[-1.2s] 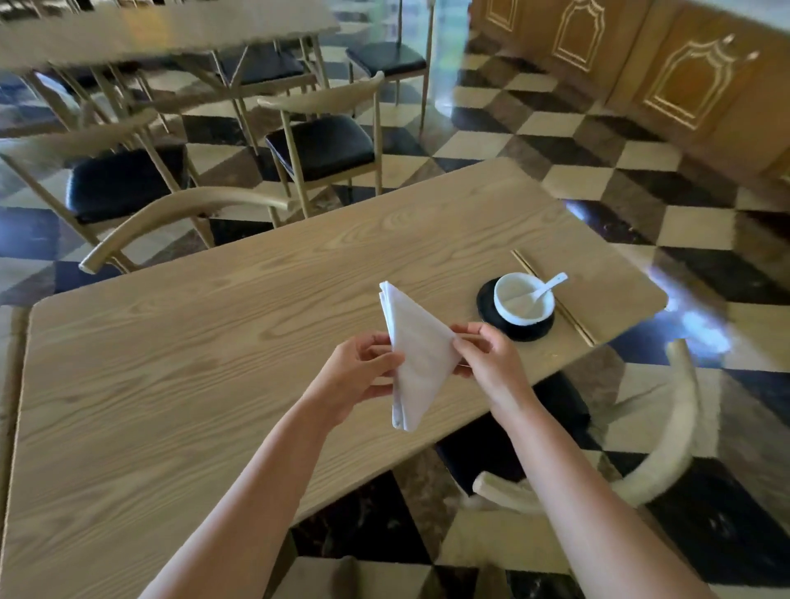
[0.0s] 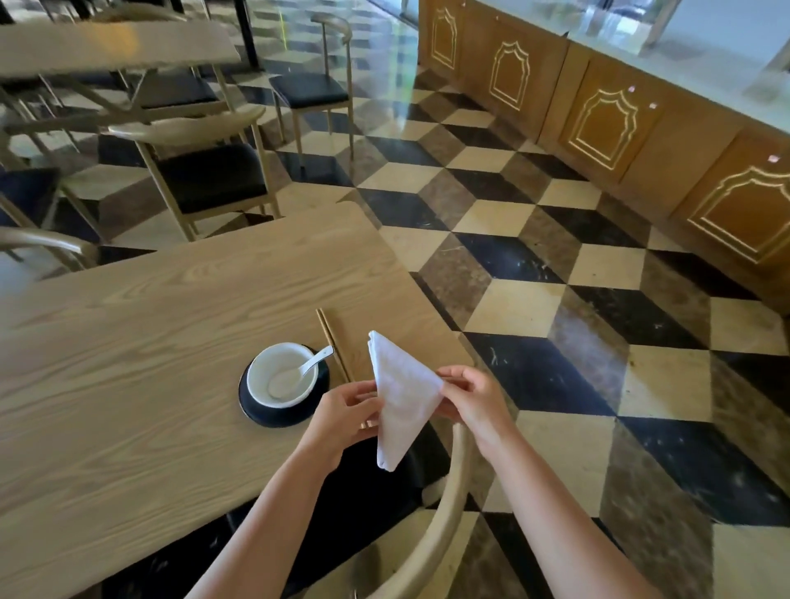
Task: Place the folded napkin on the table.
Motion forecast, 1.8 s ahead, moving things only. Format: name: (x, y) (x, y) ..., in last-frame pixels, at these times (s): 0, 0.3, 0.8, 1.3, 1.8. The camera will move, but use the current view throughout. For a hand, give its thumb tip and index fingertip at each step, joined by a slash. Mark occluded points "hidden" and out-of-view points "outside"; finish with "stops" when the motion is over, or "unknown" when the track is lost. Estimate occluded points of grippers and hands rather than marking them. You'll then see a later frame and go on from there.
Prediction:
white folded triangular napkin: (402, 395) (398, 358) stops
left hand: (381, 404)/(389, 391) (388, 382)/(389, 358) (400, 371)/(379, 339) (406, 392)/(384, 327) (406, 393)/(384, 328)
right hand: (438, 382)/(436, 373) (426, 346)/(421, 337) (414, 343)/(410, 334) (404, 371)/(407, 343) (401, 373)/(403, 328)

